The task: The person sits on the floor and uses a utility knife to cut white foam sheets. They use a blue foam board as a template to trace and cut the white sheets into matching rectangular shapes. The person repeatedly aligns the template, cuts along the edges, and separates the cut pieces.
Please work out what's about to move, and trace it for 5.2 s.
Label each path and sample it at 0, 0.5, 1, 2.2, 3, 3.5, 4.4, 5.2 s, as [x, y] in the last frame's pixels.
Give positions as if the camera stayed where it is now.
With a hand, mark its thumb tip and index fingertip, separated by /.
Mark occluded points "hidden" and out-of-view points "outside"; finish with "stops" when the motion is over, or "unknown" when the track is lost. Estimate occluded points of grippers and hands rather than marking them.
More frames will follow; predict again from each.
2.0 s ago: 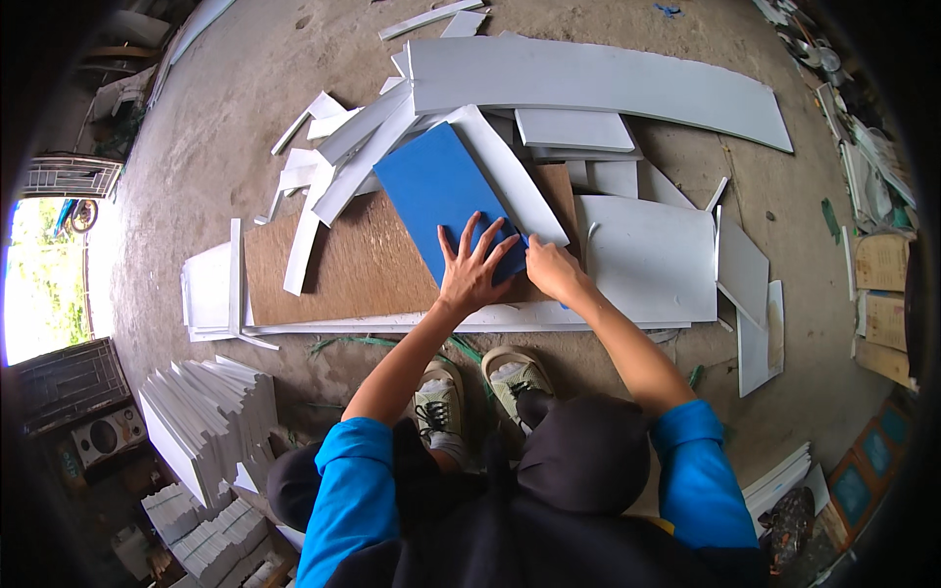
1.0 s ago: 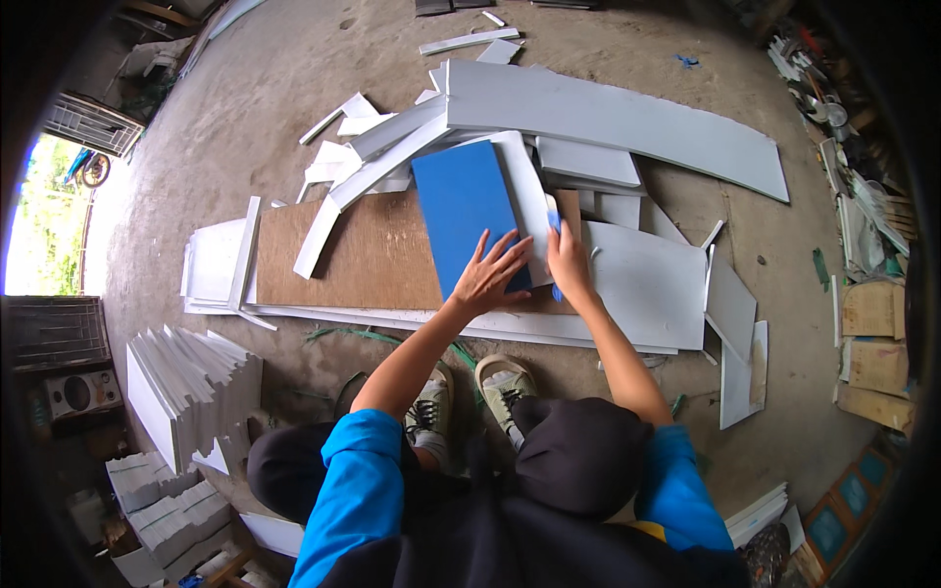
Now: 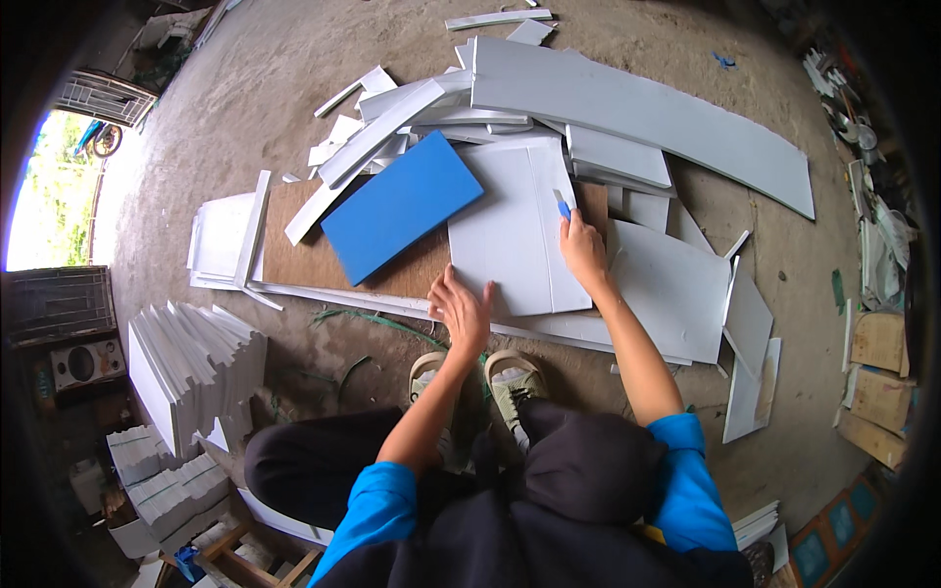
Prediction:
blue utility knife: [565, 212] [562, 216] [545, 196] [537, 184] [559, 283] [538, 186] [547, 214] [555, 246]
rectangular white foam sheet: [515, 226] [516, 236] [518, 254] [521, 260] [519, 254] stops
left hand: [490, 283]/[447, 261] [494, 193]/[471, 165] [526, 190]/[512, 166] [527, 181]/[511, 170] [525, 179]/[508, 168] [524, 180]/[504, 172] [531, 182]/[515, 173] [535, 189]/[501, 163]
right hand: [561, 219]/[567, 220] [561, 225]/[570, 227] [546, 206]/[555, 208] [538, 192]/[548, 191] [564, 292]/[571, 284] [542, 198]/[551, 190] [550, 224]/[555, 224] [547, 231]/[552, 229]

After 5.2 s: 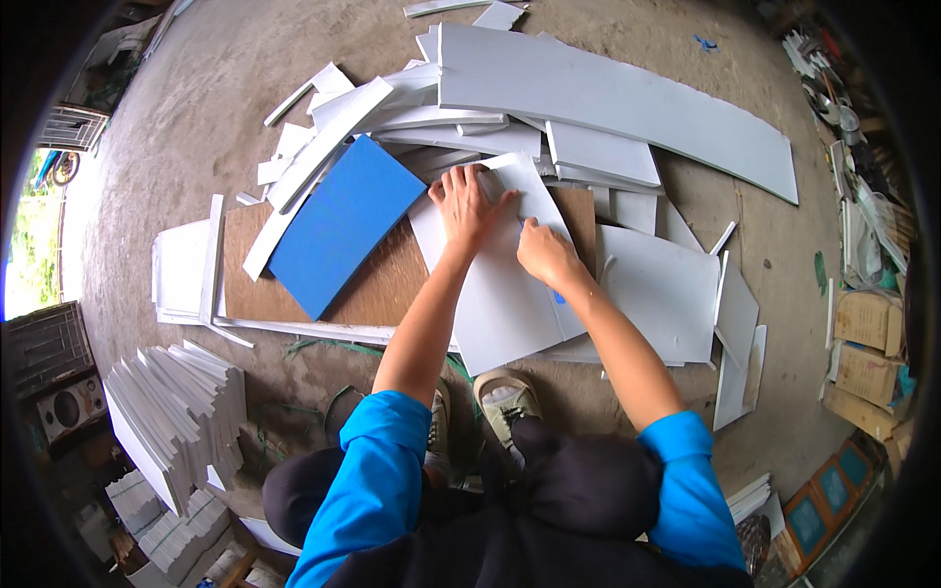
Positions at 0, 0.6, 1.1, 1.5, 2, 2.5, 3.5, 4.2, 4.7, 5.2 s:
blue utility knife: [541, 257] [559, 317] [516, 183] [506, 183] [535, 244] [537, 273] [544, 278] [568, 311] [568, 222] [723, 253]
rectangular white foam sheet: [497, 265] [502, 261] [504, 265] [501, 266] [499, 267] [486, 245] [489, 214] [486, 214] [488, 211] [590, 215]
left hand: [515, 195]/[477, 167] [510, 191]/[479, 166] [498, 182]/[485, 173] [497, 181]/[485, 172] [500, 181]/[490, 174] [489, 173]/[478, 156] [523, 192]/[506, 154] [502, 202]/[487, 168] [453, 246]/[412, 237] [506, 224]/[470, 201]
right hand: [532, 243]/[536, 239] [564, 330]/[567, 321] [518, 191]/[527, 190] [514, 195]/[520, 189] [528, 226]/[531, 222] [539, 279]/[547, 279] [545, 285]/[554, 284] [569, 309]/[575, 304] [561, 189]/[568, 193] [713, 216]/[710, 215]

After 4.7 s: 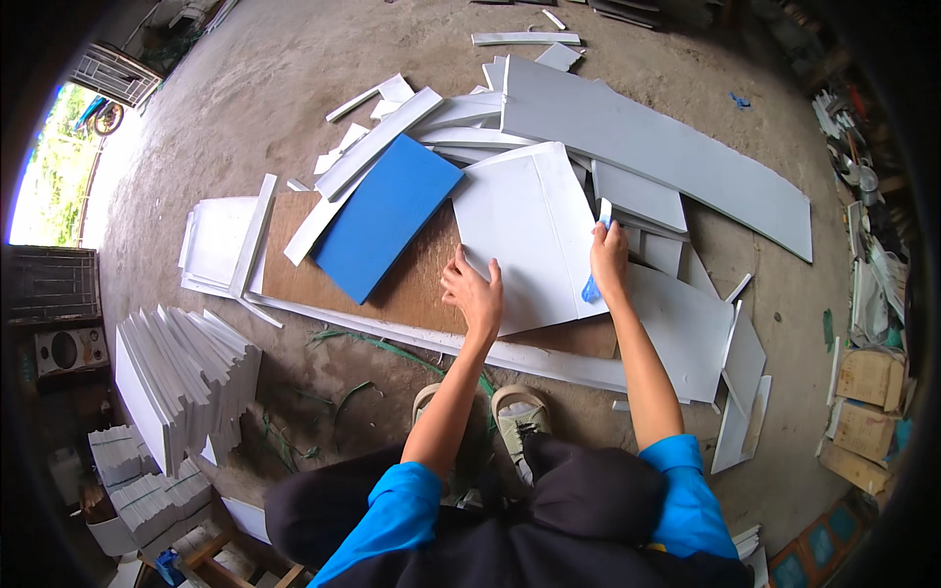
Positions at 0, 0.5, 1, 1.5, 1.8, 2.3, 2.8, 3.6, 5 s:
blue utility knife: [598, 254] [734, 286] [722, 312] [633, 260] [644, 241] [639, 260] [668, 248] [570, 223] [548, 218]
rectangular white foam sheet: [528, 235] [625, 242] [539, 313] [499, 280] [469, 237] [481, 239] [490, 247] [488, 234] [478, 258]
left hand: [492, 263]/[455, 249] [556, 239]/[523, 218] [521, 137]/[388, 36] [453, 135]/[459, 125] [510, 142]/[477, 119] [516, 140]/[486, 157] [524, 145]/[491, 164] [509, 130]/[481, 148] [510, 184]/[494, 159]
right hand: [595, 223]/[601, 229] [727, 251]/[725, 253] [716, 279]/[706, 261] [611, 238]/[619, 234] [630, 220]/[639, 207] [633, 276]/[654, 203] [658, 259]/[672, 203] [585, 259]/[594, 228] [555, 252]/[570, 203]

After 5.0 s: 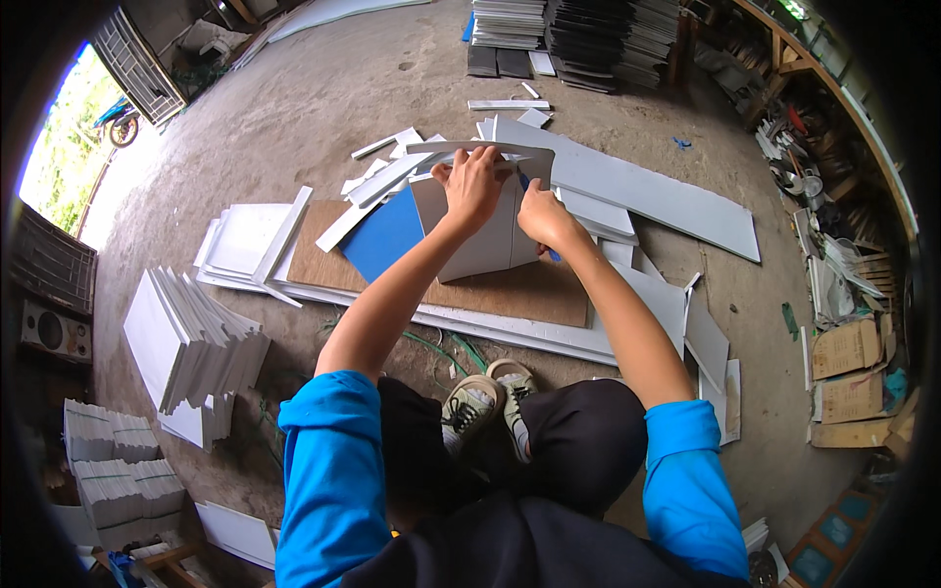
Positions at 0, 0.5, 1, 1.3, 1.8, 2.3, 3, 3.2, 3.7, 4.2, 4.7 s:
blue utility knife: [529, 194] [524, 192] [534, 211] [531, 215] [537, 270] [526, 285] [557, 280] [555, 261] [550, 294] [528, 344] [540, 314]
rectangular white foam sheet: [484, 225] [481, 223] [481, 219] [483, 222] [480, 217] [476, 218] [467, 198] [469, 221] [461, 209] [176, 324] [145, 351]
L-shaped white foam offcut: hidden hidden hidden hidden hidden hidden hidden [454, 159] [413, 182] stops
left hand: [506, 174]/[497, 159] [515, 172]/[506, 160] [519, 167]/[510, 158] [520, 172]/[511, 159] [518, 182]/[506, 163] [516, 183]/[501, 170] [438, 151]/[419, 153] [416, 181]/[409, 183] [370, 219]/[374, 209] [177, 395]/[168, 386] [157, 366]/[142, 365]
right hand: [535, 211]/[543, 188] [527, 207]/[531, 198] [525, 201]/[535, 200] [522, 207]/[529, 204] [527, 256]/[530, 262] [517, 270]/[520, 267] [544, 272]/[553, 269] [547, 255]/[554, 258] [532, 260]/[544, 243] [240, 311]/[245, 275] [198, 330]/[191, 307]

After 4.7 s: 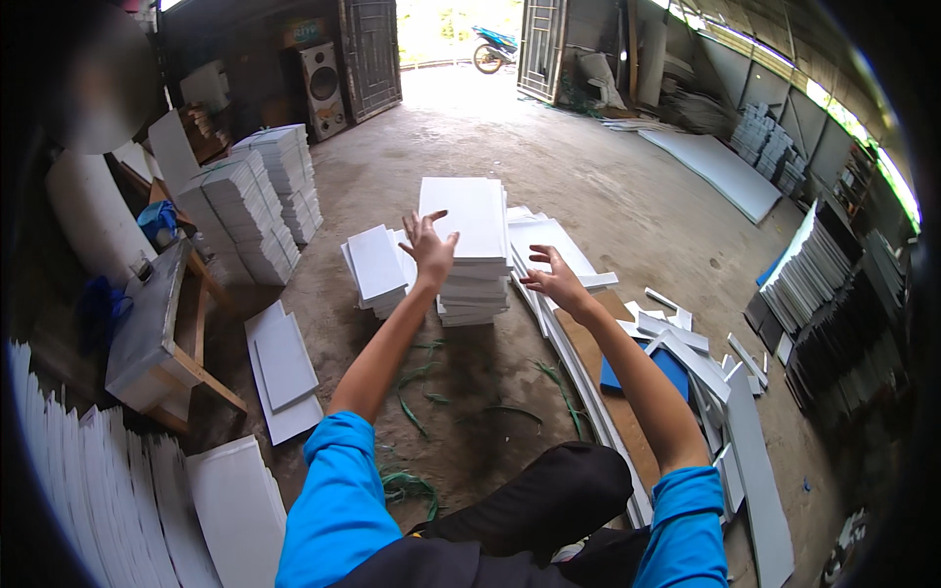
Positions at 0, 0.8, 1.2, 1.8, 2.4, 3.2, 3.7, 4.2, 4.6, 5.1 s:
blue utility knife: [677, 494] [673, 490] [697, 493] [707, 500] [748, 521] [703, 492] [703, 492] [703, 492] [692, 484] [679, 452]
long white foam sheet: [762, 470] [762, 470] [762, 470] [754, 460] [716, 486] [686, 488] [696, 492] [676, 508] [687, 504] [685, 502]
left hand: [458, 234]/[447, 216] [661, 446]/[668, 433] [701, 409]/[701, 392] [723, 391]/[719, 383] [669, 414]/[677, 397] [632, 412]/[636, 392] [628, 414]/[630, 399] [626, 419]/[628, 411] [634, 425]/[637, 414] [621, 417]/[620, 414]
right hand: [531, 268]/[534, 250] [668, 488]/[687, 483] [686, 495]/[708, 488] [706, 499]/[712, 499] [748, 522]/[755, 521] [697, 525]/[707, 535] [718, 544]/[716, 544] [688, 557]/[690, 571] [669, 506]/[689, 498] [657, 478]/[678, 465]

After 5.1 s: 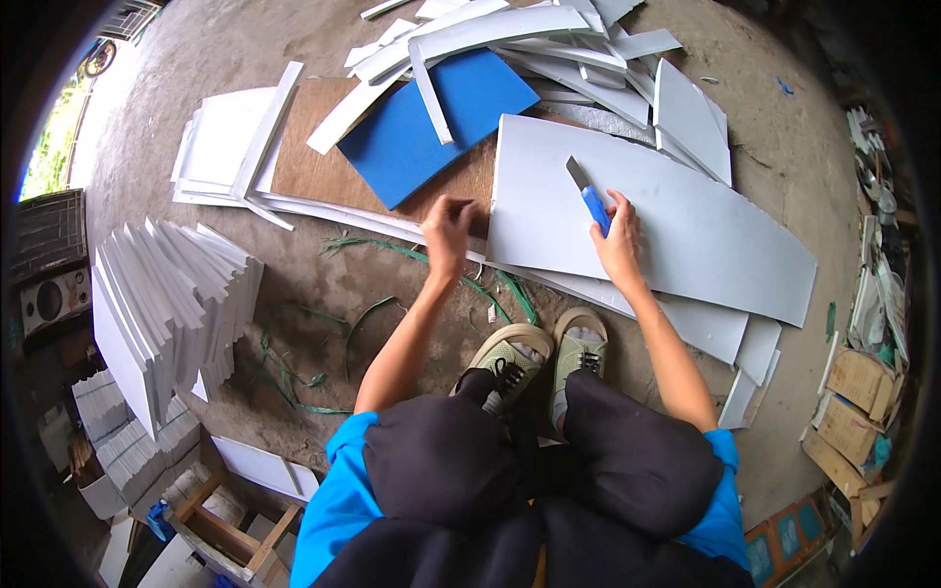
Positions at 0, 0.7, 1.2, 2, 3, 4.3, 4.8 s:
blue foam template board: [435, 125] [435, 125] [437, 122] [468, 116] [585, 204] [584, 207] [577, 205]
blue utility knife: [594, 204] [598, 203] [600, 204] hidden [714, 255] stops
left hand: [473, 206]/[466, 203] [491, 213]/[480, 210] [411, 180]/[367, 187] [346, 180]/[337, 158] [488, 186]/[484, 165] [501, 242]/[514, 198] [512, 250]/[547, 215]
right hand: [596, 224]/[613, 191] [597, 221]/[612, 189] [600, 221]/[616, 192] [709, 225]/[731, 221] [652, 225]/[682, 201] [652, 222]/[678, 196] [652, 218]/[675, 191]

